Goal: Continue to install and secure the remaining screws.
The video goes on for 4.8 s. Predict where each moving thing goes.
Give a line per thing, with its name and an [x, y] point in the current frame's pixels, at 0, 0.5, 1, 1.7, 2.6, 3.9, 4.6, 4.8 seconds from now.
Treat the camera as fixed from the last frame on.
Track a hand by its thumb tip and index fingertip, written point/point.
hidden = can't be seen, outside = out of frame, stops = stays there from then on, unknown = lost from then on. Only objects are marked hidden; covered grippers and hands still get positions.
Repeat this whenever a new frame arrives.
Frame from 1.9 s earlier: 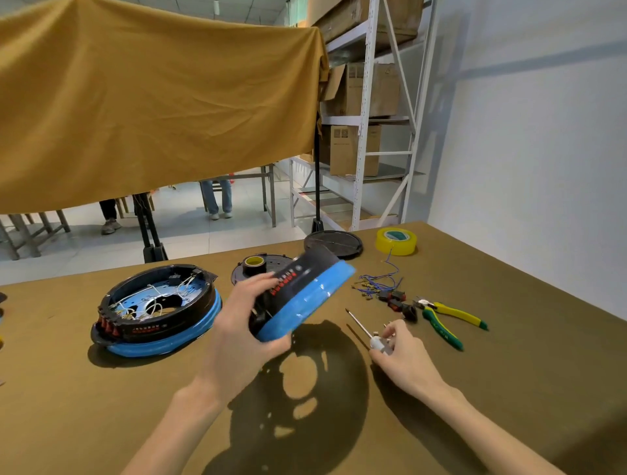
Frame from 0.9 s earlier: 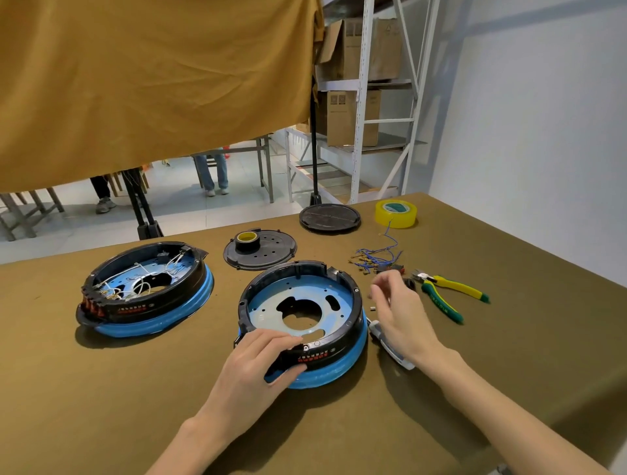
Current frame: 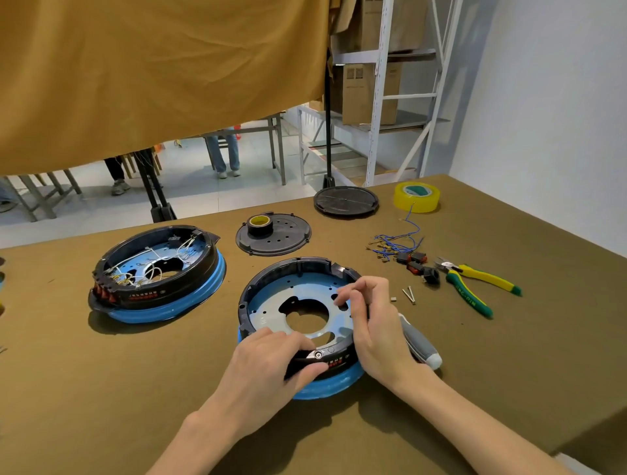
small metal nut: hidden hidden hidden [364, 288] hidden [317, 306] [306, 339] [308, 339]
left hand: [326, 366]/[312, 352] [326, 369]/[316, 347] [327, 374]/[307, 360] [359, 358]/[349, 338] [321, 363]/[317, 347] [296, 354]/[299, 326] [315, 365]/[308, 336] [314, 365]/[307, 339]
right hand: [351, 293]/[345, 289] [337, 308]/[333, 307] [333, 305]/[330, 305] [363, 288]/[358, 290] [372, 271]/[364, 275] [323, 307]/[316, 310] [311, 340]/[304, 337] [312, 345]/[304, 340]

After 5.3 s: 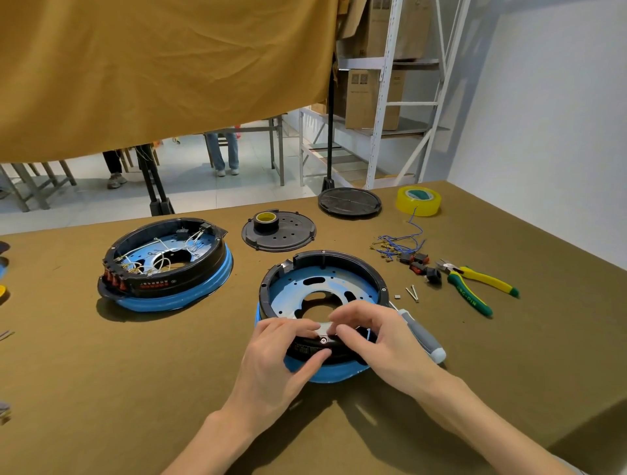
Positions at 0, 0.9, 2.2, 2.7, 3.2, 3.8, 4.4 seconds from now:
blue and black round appliance housing: [322, 314] [324, 299] [312, 322] [314, 325] [334, 330] [346, 340] [350, 341]
long silver screw: [410, 294] hidden [410, 292] [403, 289] [355, 293] [279, 300] [268, 308]
left hand: [328, 354]/[318, 326] [331, 352]/[322, 295] [253, 302]/[255, 310] [260, 303]/[262, 308] [262, 298]/[270, 323] [270, 308]/[281, 337] [270, 310]/[284, 336]
right hand: [338, 326]/[328, 319] [336, 306]/[337, 302] [422, 296]/[411, 290] [398, 288]/[403, 288] [409, 265]/[407, 268] [285, 292]/[273, 300] [269, 307]/[270, 306]

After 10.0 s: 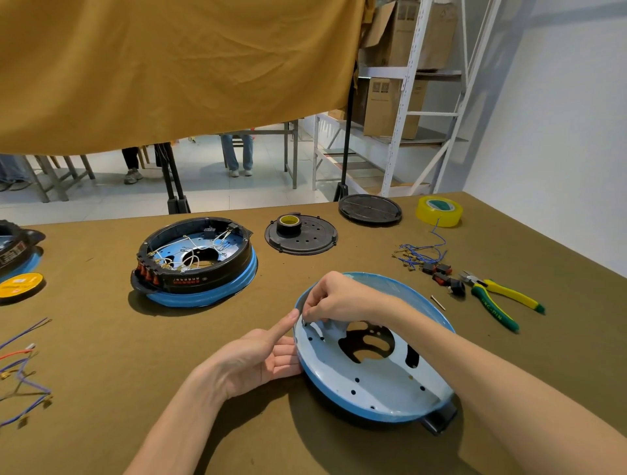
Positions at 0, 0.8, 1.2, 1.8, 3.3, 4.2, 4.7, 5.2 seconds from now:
blue and black round appliance housing: [376, 348] [377, 351] [377, 351] [377, 349] [378, 349] [355, 336] [352, 337] [369, 347]
gray-handled screwdriver: hidden hidden hidden hidden hidden [458, 353] [419, 262] [373, 242]
long silver screw: [305, 322] [306, 328] [306, 328] [305, 325] hidden [292, 312] [285, 317] [298, 330]
left hand: [305, 317]/[308, 343] [309, 323]/[308, 348] [308, 323]/[308, 346] [307, 321]/[308, 346] [308, 317]/[311, 344] [290, 301]/[294, 322] [289, 311]/[286, 339] [294, 312]/[300, 360]
right hand: [302, 314]/[307, 319] [302, 318]/[307, 324] [304, 319]/[307, 324] [306, 317]/[308, 322] [302, 317]/[300, 317] [423, 313]/[428, 317] [394, 249]/[397, 249] [367, 220]/[370, 218]

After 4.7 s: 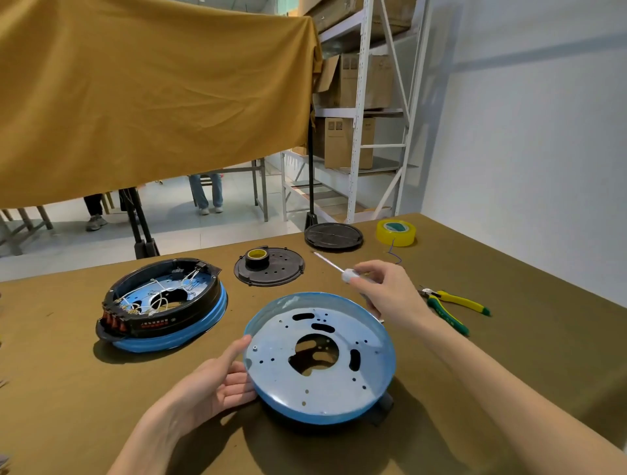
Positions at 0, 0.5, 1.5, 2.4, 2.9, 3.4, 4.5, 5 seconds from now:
blue and black round appliance housing: [319, 358] [333, 365] [341, 366] stops
gray-handled screwdriver: [357, 281] [320, 266] [294, 275] [256, 291] [276, 292] [272, 290] [282, 294] [280, 294]
long silver screw: [254, 348] [267, 357] [268, 362] [266, 366] stops
left hand: [256, 340]/[258, 370] [260, 341]/[271, 388] [268, 344]/[277, 391] stops
right hand: [346, 271]/[349, 271] [317, 249]/[321, 246] [286, 263]/[296, 249] [241, 288]/[248, 240] [265, 277]/[258, 263] [264, 282]/[258, 277] [262, 291]/[272, 274] [250, 280]/[280, 275]

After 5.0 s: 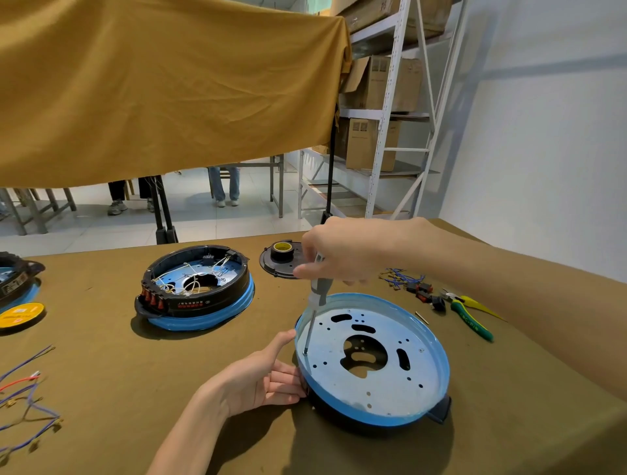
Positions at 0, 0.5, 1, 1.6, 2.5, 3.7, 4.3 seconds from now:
long silver screw: [305, 355] [304, 353] [305, 347] [311, 348] stops
right hand: [294, 267]/[319, 266] [296, 270]/[320, 263] [303, 275]/[303, 256] [309, 273]/[302, 260] [315, 281]/[302, 243] [322, 284]/[302, 246] [316, 280]/[304, 246]

